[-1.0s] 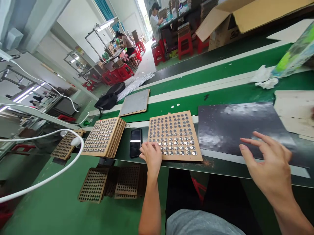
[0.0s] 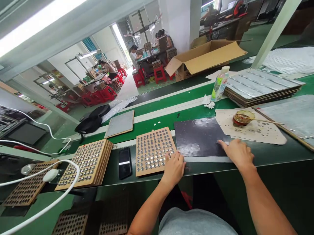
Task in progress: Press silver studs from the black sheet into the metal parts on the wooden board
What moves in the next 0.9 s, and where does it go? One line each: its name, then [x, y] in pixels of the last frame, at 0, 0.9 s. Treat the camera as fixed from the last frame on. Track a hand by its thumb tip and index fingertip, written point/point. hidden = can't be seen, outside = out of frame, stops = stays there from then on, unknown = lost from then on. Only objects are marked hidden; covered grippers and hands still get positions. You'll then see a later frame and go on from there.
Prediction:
black sheet with blue back: [202, 139] [214, 136]
left hand: [184, 161]/[186, 159] [169, 160]/[173, 154]
right hand: [218, 139]/[229, 143] [231, 131]/[230, 132]

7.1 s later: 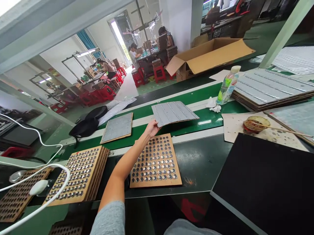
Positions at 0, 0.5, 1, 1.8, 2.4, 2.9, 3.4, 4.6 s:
black sheet with blue back: hidden hidden [191, 95] [176, 109] [175, 115] [175, 117] [176, 111] hidden
grey stud board with cardboard back: [174, 113] [172, 114] [175, 118] [175, 118] [178, 121] [178, 121] [178, 118] [223, 158]
left hand: [158, 116]/[161, 116] [160, 118]/[161, 118] [152, 106]/[158, 110] [156, 106]/[155, 106] [157, 112]/[155, 112] [160, 114]/[157, 114] [161, 112]/[157, 111] [186, 155]/[197, 155]

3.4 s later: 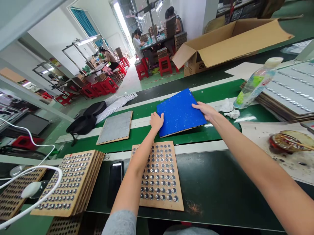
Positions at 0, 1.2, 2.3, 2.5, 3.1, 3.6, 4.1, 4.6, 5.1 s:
grey stud board with cardboard back: [184, 129] [246, 197] [240, 187] [238, 186] [229, 181] [227, 175] [234, 185] [238, 182] [236, 183]
small crumpled white tissue: [233, 114] [233, 114] [221, 119] stops
left hand: [163, 112]/[159, 111] [190, 169]/[203, 169] [209, 203]/[211, 179] [214, 207]/[215, 180] [211, 207]/[213, 180] [213, 206]/[214, 179] [214, 204]/[216, 179] [217, 215]/[225, 197] [220, 232]/[223, 214]

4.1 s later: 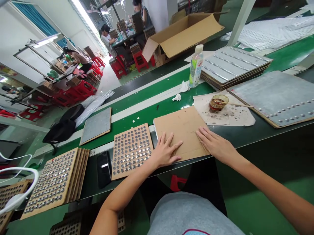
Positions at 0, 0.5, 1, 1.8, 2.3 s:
grey stud board with cardboard back: [183, 135] [184, 132] [185, 133] [180, 124] [177, 94]
left hand: [180, 157]/[181, 140] [182, 162]/[186, 149] [184, 172]/[185, 160] [162, 141]/[159, 125] [147, 102]/[149, 101]
right hand: [201, 139]/[195, 130] [198, 147]/[192, 138] [194, 152]/[188, 146] [193, 129]/[185, 130] [215, 70]/[225, 58]

